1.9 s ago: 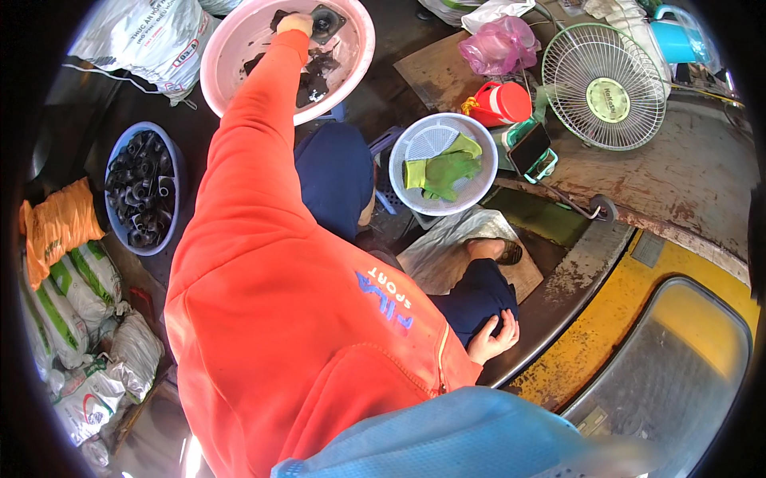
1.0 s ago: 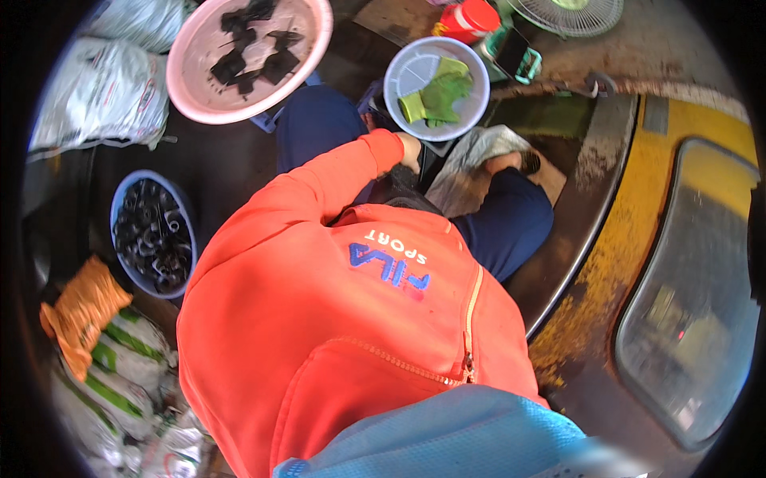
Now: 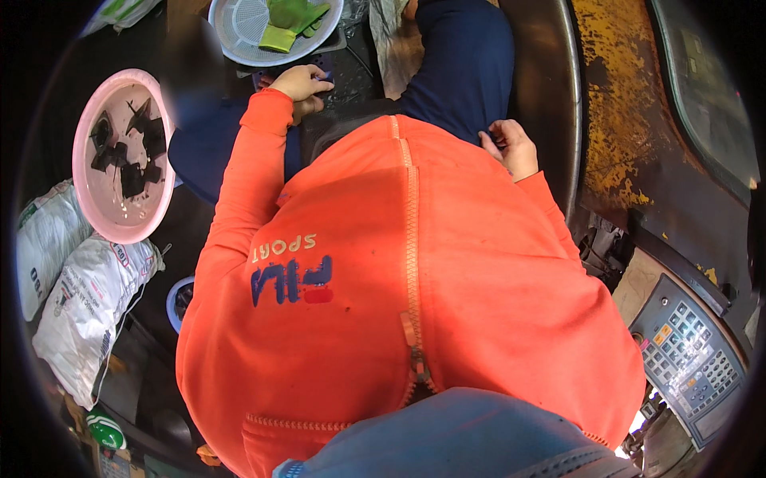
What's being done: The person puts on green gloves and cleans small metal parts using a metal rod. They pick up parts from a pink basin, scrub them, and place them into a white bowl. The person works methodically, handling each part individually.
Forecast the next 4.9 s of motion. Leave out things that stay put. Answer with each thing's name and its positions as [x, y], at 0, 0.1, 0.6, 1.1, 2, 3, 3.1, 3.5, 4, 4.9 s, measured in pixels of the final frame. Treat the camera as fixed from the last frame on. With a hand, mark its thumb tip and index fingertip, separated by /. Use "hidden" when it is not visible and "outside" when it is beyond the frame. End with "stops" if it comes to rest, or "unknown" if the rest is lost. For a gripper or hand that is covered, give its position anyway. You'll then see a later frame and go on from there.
white plastic colander bowl: [275, 19] [275, 19] [275, 19] [275, 19] [275, 19] [152, 15] [164, 15] [182, 14] stops
green work glove: [287, 17] [287, 17] [287, 17] [287, 17] [292, 48] [298, 103] [302, 99] [314, 102] [312, 100] outside
green work glove: [315, 19] [315, 19] [315, 19] [315, 19] [276, 5] hidden hidden hidden hidden [367, 14]
left hand: [329, 87]/[320, 75] [330, 87]/[321, 76] [324, 83]/[311, 88] [277, 26]/[261, 25] [283, 26]/[273, 10] [162, 42]/[165, 39] [174, 38]/[176, 37] [194, 30]/[195, 39] [213, 43]/[220, 43] [205, 52]/[207, 50]
right hand: [483, 135]/[492, 131] [486, 124]/[494, 123] outside [334, 95]/[325, 83] [281, 38]/[280, 25] [330, 94]/[316, 96] [332, 91]/[322, 92] [342, 90]/[331, 90] [338, 81]/[327, 85] outside

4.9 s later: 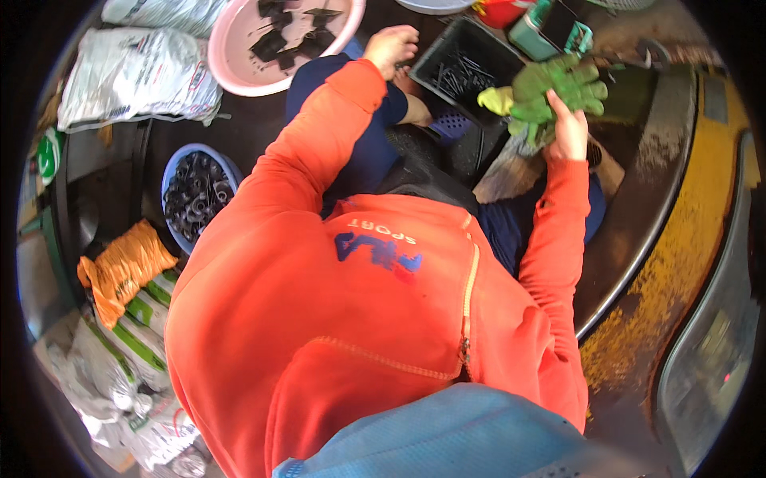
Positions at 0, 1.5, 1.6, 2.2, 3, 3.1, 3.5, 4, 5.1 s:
green work glove: [547, 87] [557, 103] [558, 103] [550, 97] [517, 87] [505, 87] [465, 80] [487, 89] [481, 90]
green work glove: [528, 128] [438, 49] [437, 49] [436, 64] [426, 57] stops
left hand: [414, 34]/[415, 33] [441, 55]/[427, 41] [439, 53]/[426, 40] [432, 66]/[429, 53] [444, 59]/[434, 48] [470, 77]/[478, 77] [463, 62]/[471, 68] [476, 73]/[468, 82] [481, 87]/[483, 79]
right hand: [549, 93]/[552, 86] [563, 100]/[569, 94] [563, 100]/[569, 94] [557, 99]/[563, 92] [533, 87]/[531, 73] [527, 83]/[521, 71] [500, 80]/[494, 84] [507, 86]/[502, 85] [469, 170]/[471, 143]

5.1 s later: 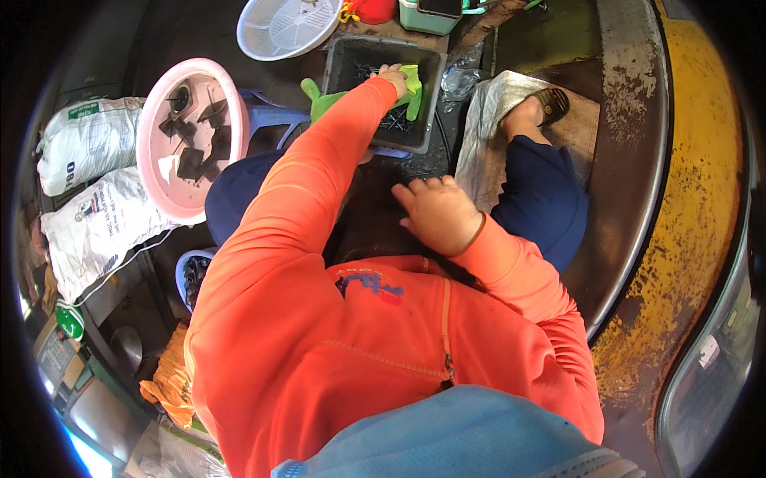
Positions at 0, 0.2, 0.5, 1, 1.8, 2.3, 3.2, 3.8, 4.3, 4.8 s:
green work glove: [409, 88] [411, 91] [402, 94] [394, 127] [395, 117] [393, 132] [392, 115] [389, 138] [392, 127] [388, 90]
left hand: [405, 89]/[405, 77] [404, 90]/[406, 80] [403, 93]/[403, 81] [386, 132]/[403, 121] [385, 119]/[381, 113] [384, 117]/[387, 113] [417, 164]/[416, 154] [433, 198]/[433, 189] [432, 193]/[431, 185] [422, 180]/[423, 176]
right hand: [407, 222]/[398, 190] [406, 228]/[396, 195] [410, 207]/[408, 180] [394, 124]/[408, 109] [396, 134]/[401, 123] [401, 123]/[406, 116] [424, 112]/[407, 107] [389, 104]/[362, 108] [376, 89]/[365, 102] [401, 31]/[360, 40]

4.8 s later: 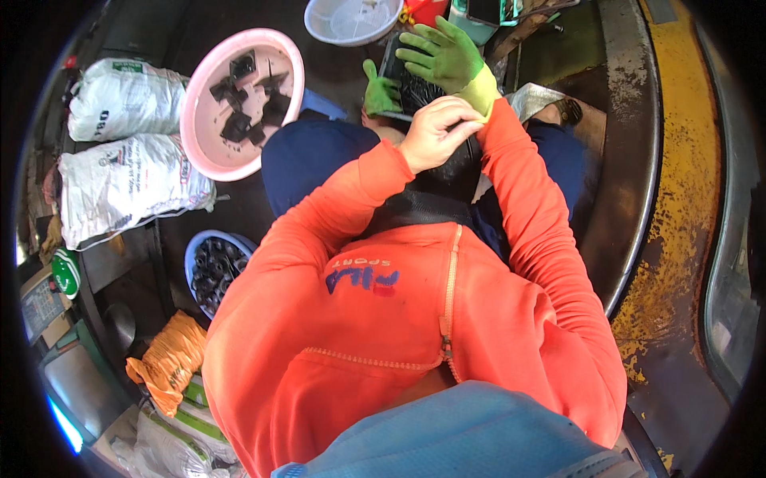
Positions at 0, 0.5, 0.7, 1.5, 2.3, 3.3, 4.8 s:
green work glove: [452, 62] [524, 27] [561, 44] [617, 114] [575, 56] [575, 64] [541, 121]
left hand: [479, 126]/[479, 124] [478, 78]/[477, 64] [518, 68]/[515, 41] [563, 136]/[556, 117] [548, 221]/[550, 217] [555, 118]/[557, 102] [264, 121]/[258, 121]
right hand: [462, 24]/[426, 30] [580, 21]/outside [621, 49]/[622, 1] [666, 105]/[706, 85] [600, 24]/[594, 10] [577, 20]/[580, 14] [546, 81]/[511, 78]

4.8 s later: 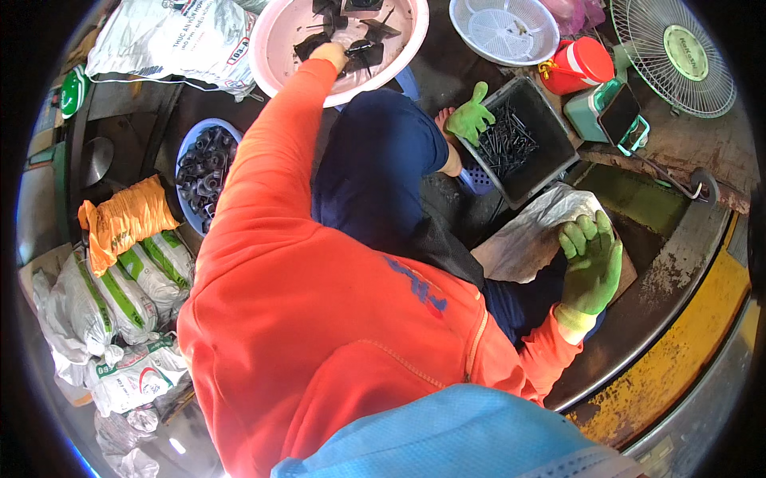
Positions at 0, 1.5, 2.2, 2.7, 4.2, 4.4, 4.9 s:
black square metal part: [314, 48] [331, 22] [512, 119] [515, 132] stops
black square metal part: [378, 29] [378, 29] [378, 29] [378, 29] hidden [389, 26] [346, 9]
left hand: [346, 60]/[340, 56] [316, 22]/[315, 14] [509, 95]/[511, 87] [354, 31]/[348, 24] [418, 23]/[414, 20] [377, 28]/[382, 20] [338, 1]/[330, 3]
right hand: [621, 246]/[596, 213] [613, 243]/[589, 211] [616, 252]/[592, 218] [606, 238]/[585, 212] [611, 245]/[587, 214] [607, 239]/[583, 210] [601, 236]/[582, 211]

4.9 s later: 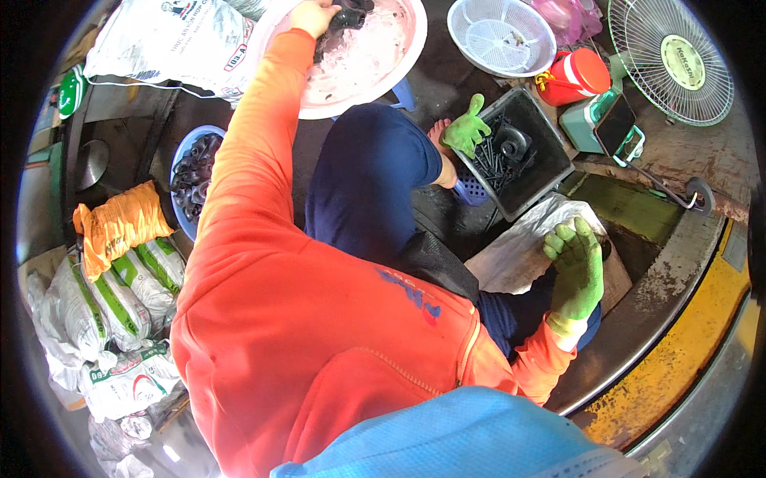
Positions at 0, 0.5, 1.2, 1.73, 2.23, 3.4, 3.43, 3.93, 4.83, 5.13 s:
black square metal part: [345, 18] [410, 38] [503, 170] [503, 170] [503, 170] hidden hidden hidden hidden hidden
black square metal part: hidden hidden [301, 44] [311, 44] [315, 16] [511, 166] stops
black square metal part: hidden hidden hidden hidden hidden hidden hidden [328, 43] [508, 78] [526, 129]
left hand: [337, 9]/[328, 12] [406, 27]/[399, 25] [340, 42]/[333, 40] [316, 55]/[313, 53] [303, 11]/[297, 4] [358, 20]/[349, 22] [344, 20]/[334, 21] [319, 38]/[313, 37] [494, 67]/[487, 63] [530, 125]/[534, 112]

